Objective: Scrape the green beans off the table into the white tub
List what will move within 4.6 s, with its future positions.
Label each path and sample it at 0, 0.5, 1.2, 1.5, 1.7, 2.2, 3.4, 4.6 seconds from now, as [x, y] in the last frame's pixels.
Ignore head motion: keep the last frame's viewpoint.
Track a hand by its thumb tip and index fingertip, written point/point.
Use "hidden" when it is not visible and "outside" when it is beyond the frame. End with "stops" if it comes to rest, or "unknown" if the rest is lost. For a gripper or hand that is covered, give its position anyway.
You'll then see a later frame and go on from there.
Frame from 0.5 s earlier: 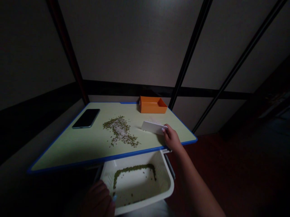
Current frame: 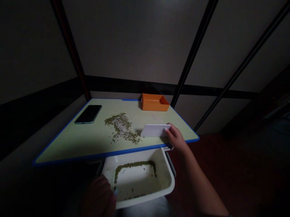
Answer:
white plastic scraper: [155, 131] [157, 130] [156, 132] [156, 131] [155, 132] [156, 135] [161, 126] [154, 131]
left hand: [111, 192]/[115, 198] [111, 192]/[114, 201] [113, 191]/[115, 203] [112, 192]/[114, 205] [111, 192]/[114, 203] stops
right hand: [165, 129]/[167, 133] [167, 127]/[167, 131] [166, 128]/[167, 132] [166, 128]/[166, 132] [165, 128]/[166, 133] [165, 130]/[165, 132] [170, 125]/[168, 124] [163, 128]/[160, 129]

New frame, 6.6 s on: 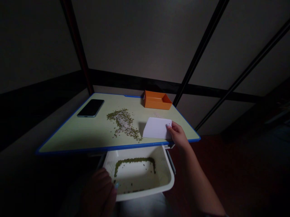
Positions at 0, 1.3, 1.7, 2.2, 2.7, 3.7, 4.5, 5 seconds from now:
white plastic scraper: [157, 128] [156, 131] [155, 131] [156, 130] [155, 130] [154, 132] [147, 130] [152, 131]
right hand: [166, 125]/[163, 126] [166, 127]/[163, 127] [165, 127]/[161, 128] [165, 127]/[163, 129] [165, 127]/[162, 128] [164, 128]/[161, 129] [156, 128]/[156, 131] [161, 128]/[161, 131]

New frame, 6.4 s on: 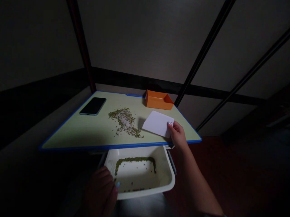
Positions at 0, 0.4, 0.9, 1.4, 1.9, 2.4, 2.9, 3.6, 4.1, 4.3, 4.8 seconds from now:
white plastic scraper: [158, 124] [160, 129] [159, 128] [157, 129] [156, 130] [155, 132] [156, 131] [158, 140] [151, 146] [152, 144] [160, 140]
right hand: [168, 123]/[165, 122] [170, 127]/[167, 127] [169, 125]/[166, 128] [166, 126]/[164, 129] [166, 127]/[163, 128] [165, 128]/[163, 131] [166, 128]/[163, 130] [169, 143]/[165, 143] [165, 155]/[157, 149] [166, 153]/[158, 147] [172, 149]/[165, 142]

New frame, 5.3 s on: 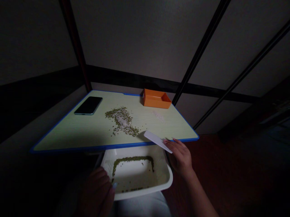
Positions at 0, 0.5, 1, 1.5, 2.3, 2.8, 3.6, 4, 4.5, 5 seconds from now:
white plastic scraper: [158, 141] [157, 139] [155, 140] [155, 138] [155, 135] [158, 126] [158, 119] [155, 119] [153, 122] [156, 121]
right hand: [170, 150]/[163, 145] [168, 149]/[161, 143] [167, 149]/[160, 144] [166, 147]/[160, 140] [165, 144]/[160, 138] [169, 135]/[162, 129] [167, 124]/[164, 125] [163, 122]/[162, 124] [163, 121]/[162, 125] [165, 120]/[164, 122]

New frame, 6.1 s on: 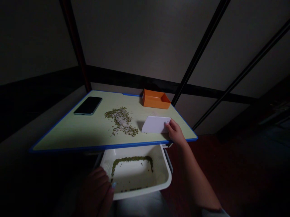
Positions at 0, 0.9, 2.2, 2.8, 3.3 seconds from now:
white plastic scraper: [156, 125] [158, 123] [154, 125] [155, 123] [149, 122]
right hand: [165, 123]/[163, 124] [167, 122]/[165, 123] [163, 124]/[161, 125] [164, 123]/[161, 124] [158, 121]/[156, 122]

